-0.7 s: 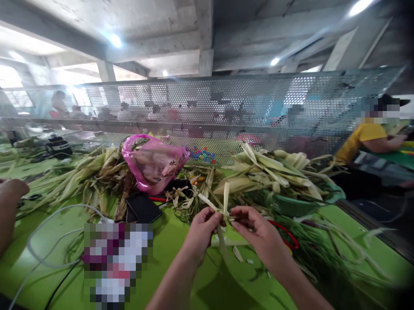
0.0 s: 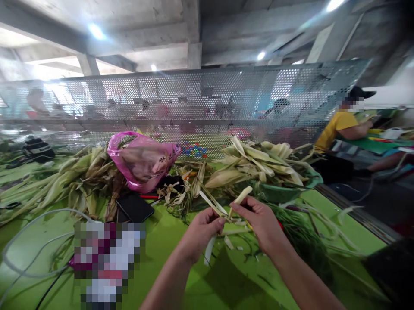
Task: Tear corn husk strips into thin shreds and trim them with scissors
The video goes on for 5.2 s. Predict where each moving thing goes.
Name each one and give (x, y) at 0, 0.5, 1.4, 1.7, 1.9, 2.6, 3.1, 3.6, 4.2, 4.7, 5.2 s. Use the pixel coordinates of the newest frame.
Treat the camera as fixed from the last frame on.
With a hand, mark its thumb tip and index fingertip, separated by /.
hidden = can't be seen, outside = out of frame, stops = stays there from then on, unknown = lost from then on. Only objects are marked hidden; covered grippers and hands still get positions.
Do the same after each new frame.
knotted bunch of corn husk strips: (226, 219) (220, 214) (221, 212) (222, 213) (223, 215) (211, 205) (206, 208) (221, 211) (220, 211) (223, 214) (212, 212)
left hand: (229, 219)/(227, 220) (231, 223)/(233, 219) (222, 213)/(221, 219) (222, 214)/(219, 221) (226, 217)/(224, 222) (211, 204)/(210, 210) (205, 203)/(202, 207) (221, 213)/(216, 214) (221, 213)/(219, 215) (226, 215)/(218, 218) (213, 207)/(210, 214)
right hand: (231, 204)/(231, 205) (223, 211)/(221, 210) (224, 210)/(226, 209) (227, 207)/(231, 205) (225, 208)/(225, 211) (214, 219)/(218, 227) (221, 219)/(225, 227) (222, 208)/(226, 210) (222, 209)/(223, 207) (225, 205)/(228, 210) (215, 216)/(220, 223)

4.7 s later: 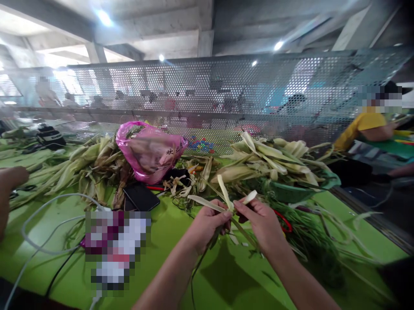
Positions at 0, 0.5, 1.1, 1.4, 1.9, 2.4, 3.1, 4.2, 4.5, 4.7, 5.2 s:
knotted bunch of corn husk strips: (232, 209) (221, 207) (230, 208) (233, 210) (235, 215) (226, 214) (224, 204) (224, 208) (222, 206) (222, 205) (229, 209)
left hand: (236, 211)/(226, 213) (222, 202)/(218, 209) (235, 209)/(233, 213) (238, 211)/(238, 215) (239, 219)/(243, 222) unknown
right hand: (234, 201)/(237, 206) (223, 211)/(227, 218) (232, 203)/(234, 206) (237, 201)/(235, 198) (234, 203)/(239, 209) (228, 207)/(228, 211) (242, 197)/(243, 198) (228, 207)/(227, 206) (223, 210)/(227, 217) (224, 212)/(226, 216) (229, 206)/(232, 212)

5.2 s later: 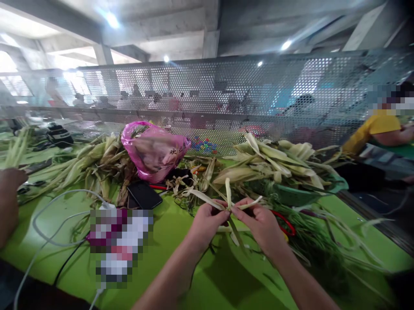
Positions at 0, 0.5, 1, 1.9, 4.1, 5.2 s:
knotted bunch of corn husk strips: (230, 209) (229, 209) (221, 204) (226, 208) (221, 215) (218, 204)
left hand: (235, 210)/(228, 209) (233, 214)/(228, 213) (223, 202)/(218, 204) (230, 210)/(224, 211) (224, 220)/(220, 217) (222, 204)/(219, 204)
right hand: (231, 206)/(234, 212) (231, 207)/(232, 207) (225, 211)/(225, 211) (230, 206)/(232, 209) (218, 229)/(214, 225) (230, 216)/(222, 211)

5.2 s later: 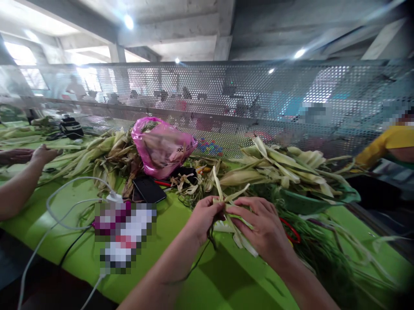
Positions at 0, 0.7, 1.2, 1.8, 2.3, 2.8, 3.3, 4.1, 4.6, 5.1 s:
knotted bunch of corn husk strips: (224, 203) (234, 206) (227, 203) (236, 209) (235, 213) (232, 211) stops
left hand: (228, 203)/(224, 203) (234, 209)/(233, 210) (231, 203)/(225, 207) (239, 220)/(240, 214) (238, 218)/(234, 217) (236, 219)/(229, 217) (233, 218)/(230, 217) (231, 224)/(228, 223) (237, 220)/(230, 220) (237, 225)/(230, 223)
right hand: (235, 216)/(227, 210) (235, 206)/(239, 211) (237, 207)/(235, 204) (236, 207)/(242, 210) (251, 202)/(248, 198) (238, 212)/(237, 211) (242, 211)/(243, 215) (240, 216)/(233, 212) (241, 212)/(238, 206) (236, 215)/(234, 218)

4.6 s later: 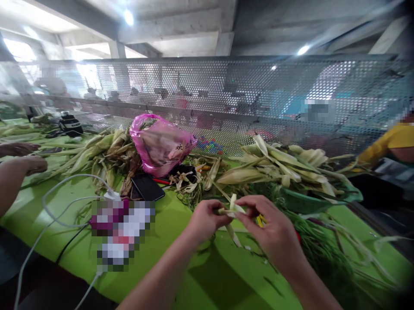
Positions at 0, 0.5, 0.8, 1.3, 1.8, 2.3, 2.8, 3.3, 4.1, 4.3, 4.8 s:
knotted bunch of corn husk strips: (232, 212) (230, 211) (220, 203) (217, 201) (220, 203) (215, 201) (225, 207) (229, 208) (232, 212) (235, 213) (242, 212)
left hand: (235, 219)/(229, 218) (236, 224)/(228, 221) (227, 200)/(219, 202) (223, 199)/(215, 201) (227, 200)/(220, 202) (224, 197)/(214, 197) (227, 200)/(224, 208) (235, 210)/(233, 207) (240, 221)/(241, 219) (245, 225)/(247, 227) (245, 216)/(247, 221)
right hand: (240, 211)/(237, 205) (235, 214)/(232, 217) (227, 215)/(224, 213) (216, 225)/(213, 224) (219, 214)/(221, 226) (220, 220)/(222, 228) (234, 207)/(233, 205) (236, 205)/(232, 204) (234, 210)/(233, 208) (236, 207)/(237, 210) (251, 198)/(253, 189)

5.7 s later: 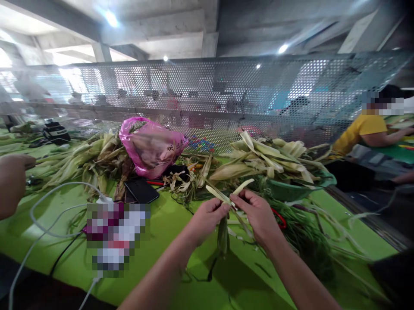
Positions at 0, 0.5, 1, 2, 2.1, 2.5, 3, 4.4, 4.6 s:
knotted bunch of corn husk strips: (230, 202) (220, 197) (222, 198) (224, 198) (222, 199) (224, 200) (226, 199) (223, 197) (222, 198)
left hand: (234, 205)/(237, 206) (225, 199)/(221, 205) (223, 196)/(218, 206) (224, 201)/(223, 200) stops
right hand: (231, 193)/(234, 200) (223, 201)/(227, 209) (225, 201)/(229, 207) (226, 197)/(226, 197) (224, 199)/(224, 197) (226, 198)/(226, 199) (227, 195)/(226, 198) (230, 196)/(227, 196) (226, 200)/(227, 204)

